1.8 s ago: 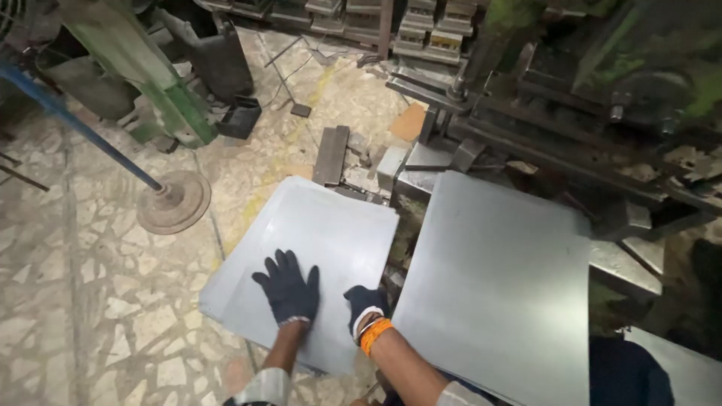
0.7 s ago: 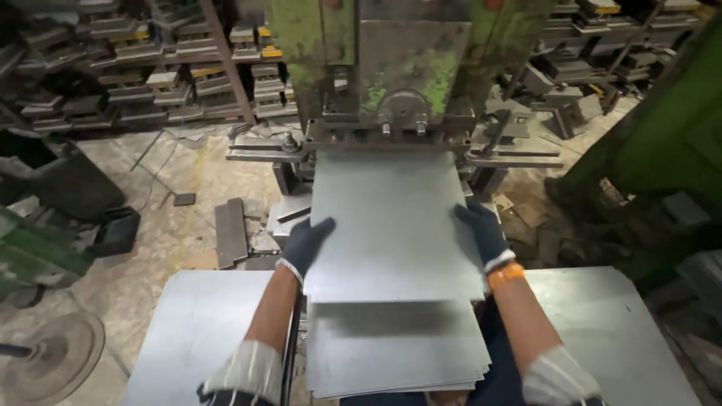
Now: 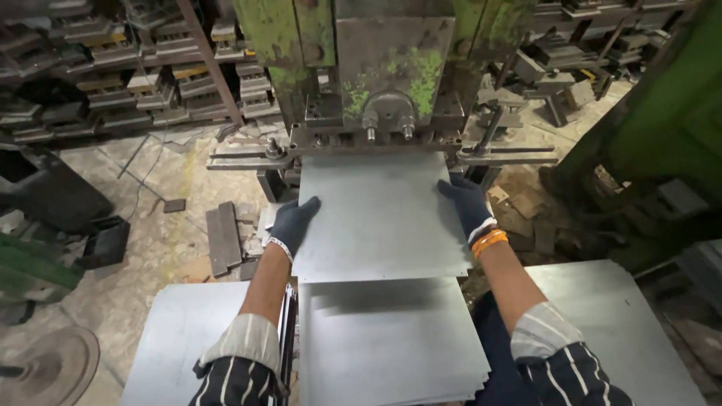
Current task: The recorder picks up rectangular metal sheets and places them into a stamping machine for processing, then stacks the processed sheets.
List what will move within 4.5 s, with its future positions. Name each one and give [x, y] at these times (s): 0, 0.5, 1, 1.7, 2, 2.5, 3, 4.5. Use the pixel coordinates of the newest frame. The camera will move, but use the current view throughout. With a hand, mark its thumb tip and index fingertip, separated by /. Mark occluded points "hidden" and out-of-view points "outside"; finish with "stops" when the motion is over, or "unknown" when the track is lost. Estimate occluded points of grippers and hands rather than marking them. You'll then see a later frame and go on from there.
rectangular metal sheet: [379, 208] [379, 207] [378, 211] [374, 301] [372, 323] stops
rectangular metal sheet: [201, 352] [201, 352] [201, 352] [201, 352] [201, 352] [202, 381] [189, 384] [383, 206]
left hand: [323, 198]/[313, 199] [320, 195]/[312, 202] [318, 193]/[306, 200] [311, 297]/[294, 275] [242, 275]/[238, 262] [122, 314]/[98, 301] [210, 347]/[179, 344] [321, 197]/[312, 195]
right hand: [434, 183]/[440, 177] [437, 185]/[445, 179] [433, 184]/[441, 178] [430, 245]/[446, 238] [390, 240]/[384, 236] [266, 350]/[267, 346] [259, 370]/[251, 365] [436, 180]/[442, 174]

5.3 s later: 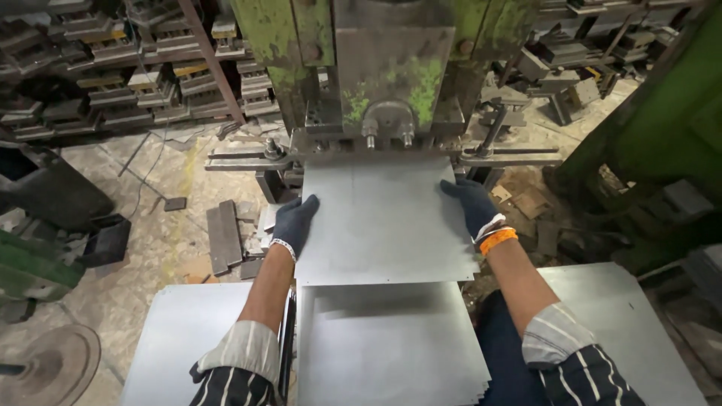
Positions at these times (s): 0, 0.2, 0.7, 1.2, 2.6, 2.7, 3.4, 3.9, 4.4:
rectangular metal sheet: [385, 210] [384, 211] [390, 262] [384, 333] stops
rectangular metal sheet: [201, 352] [201, 352] [201, 352] [201, 352] [264, 310] [298, 293] [374, 211] [372, 203] [374, 203]
left hand: [324, 195]/[311, 197] [319, 196]/[307, 197] [320, 271]/[302, 250] [232, 298]/[233, 288] [194, 322]/[199, 320] [231, 314]/[213, 309] [319, 208]/[309, 204] [317, 195]/[302, 194] [316, 189]/[305, 194]
right hand: [436, 184]/[443, 180] [441, 186]/[448, 182] [451, 226]/[459, 222] [409, 224]/[416, 226] [323, 276]/[335, 277] [368, 268]/[385, 259] [428, 188]/[438, 177] [427, 180]/[436, 171] [428, 181]/[436, 173]

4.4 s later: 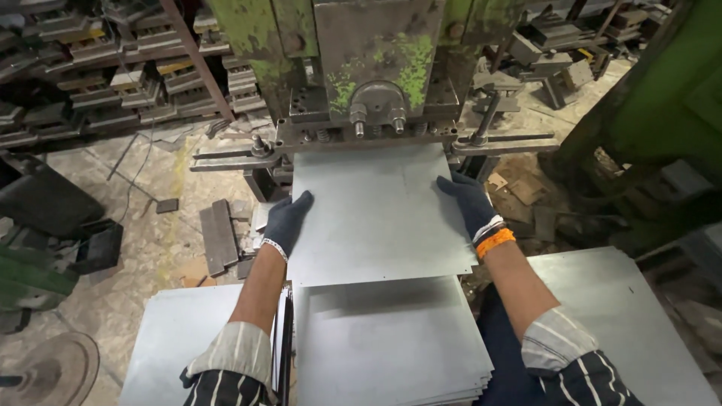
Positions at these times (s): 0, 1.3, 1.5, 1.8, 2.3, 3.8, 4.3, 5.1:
rectangular metal sheet: [377, 205] [378, 227] [381, 294] [388, 346] stops
rectangular metal sheet: [194, 354] [194, 354] [194, 354] [194, 354] [194, 354] [383, 248] [384, 215] [377, 207]
left hand: [316, 192]/[305, 197] [318, 218]/[304, 210] [315, 291]/[293, 273] [245, 307]/[242, 298] [136, 336]/[112, 322] [323, 266]/[315, 257] [323, 202]/[315, 202] [322, 190]/[312, 192]
right hand: [433, 181]/[441, 172] [440, 206]/[452, 192] [453, 241]/[461, 238] [434, 243]/[453, 254] [236, 354]/[245, 336] [441, 226]/[452, 218] [444, 183]/[454, 179] [439, 175]/[444, 170]

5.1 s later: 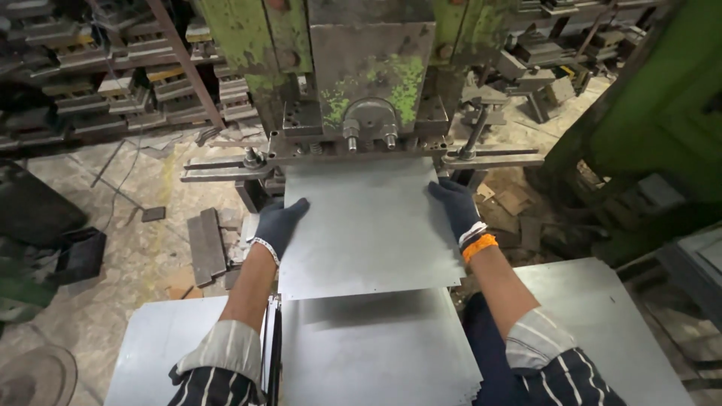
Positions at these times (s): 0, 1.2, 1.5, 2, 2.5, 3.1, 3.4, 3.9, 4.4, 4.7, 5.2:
rectangular metal sheet: [367, 219] [368, 223] [377, 316] [362, 314] stops
rectangular metal sheet: [180, 361] [180, 361] [180, 361] [180, 361] [180, 361] [180, 361] [184, 399] [187, 405] [331, 317] [388, 267] [378, 255]
left hand: [309, 202]/[299, 205] [309, 207]/[294, 207] [298, 324]/[276, 296] [200, 305]/[188, 290] [184, 400]/[151, 393] [199, 404]/[167, 395] [195, 403]/[163, 394] [174, 399]/[155, 390] [264, 335]/[258, 318] [319, 265]/[310, 258] [314, 257]/[303, 249]
right hand: [429, 186]/[434, 181] [422, 188]/[433, 180] [429, 251]/[446, 236] [330, 271]/[331, 268] [271, 362]/[274, 369] [240, 390]/[239, 389] [257, 348]/[268, 337] [226, 381]/[234, 377] [390, 278]/[405, 254] [453, 240]/[463, 226] [437, 237]/[445, 220]

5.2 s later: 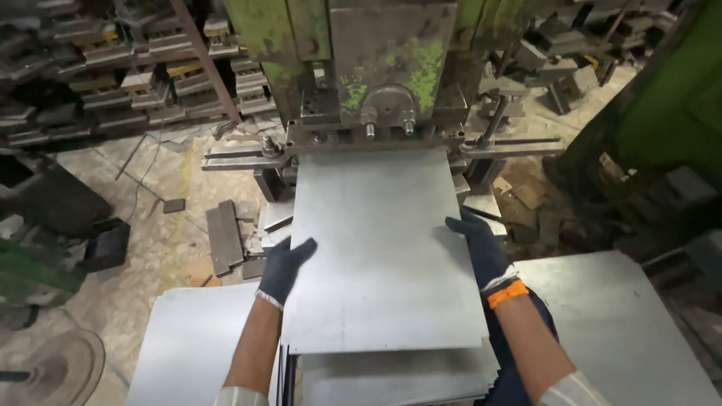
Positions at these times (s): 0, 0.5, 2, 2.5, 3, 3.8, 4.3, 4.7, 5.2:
rectangular metal sheet: [381, 242] [380, 213] [375, 204] [369, 207] [373, 302] [383, 349] stops
rectangular metal sheet: [201, 352] [201, 352] [201, 352] [201, 352] [201, 352] [209, 384] [204, 380] [272, 337] [386, 254]
left hand: [317, 243]/[306, 235] [323, 204]/[313, 203] [315, 190]/[307, 196] [320, 194]/[302, 200] [306, 297]/[284, 277] [158, 346]/[127, 339] [178, 365]/[159, 366] [179, 375]/[182, 352] [322, 252]/[307, 242]
right hand: [442, 224]/[451, 209] [431, 179]/[437, 178] [430, 176]/[438, 176] [426, 176]/[437, 175] [423, 253]/[443, 234] [254, 364]/[268, 356] [228, 354]/[242, 355] [299, 298]/[324, 276] [445, 240]/[456, 220]

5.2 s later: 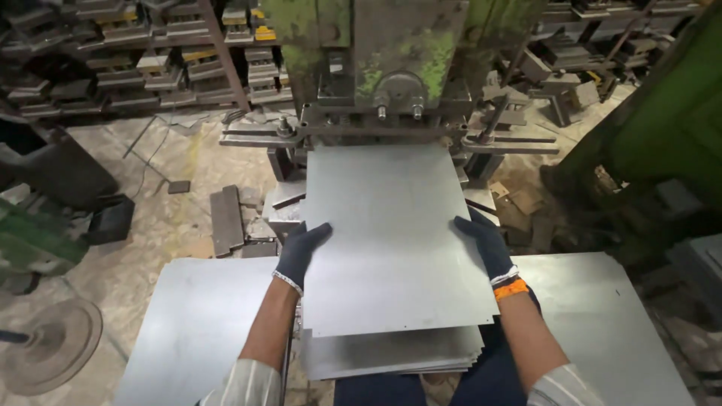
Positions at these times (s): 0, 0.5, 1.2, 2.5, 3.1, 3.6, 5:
rectangular metal sheet: [393, 235] [389, 190] [394, 188] [384, 195] [374, 273] [365, 275] [358, 270]
left hand: [334, 228]/[317, 219] [333, 187]/[317, 184] [342, 171]/[318, 175] [337, 177]/[318, 175] [293, 266]/[285, 252] [315, 266]/[287, 250] [167, 322]/[160, 320]
right hand: [452, 221]/[463, 204] [436, 170]/[447, 163] [443, 163]/[454, 156] [437, 171]/[444, 162] [422, 245]/[440, 235] [389, 243]/[421, 217] [218, 299]/[237, 285]

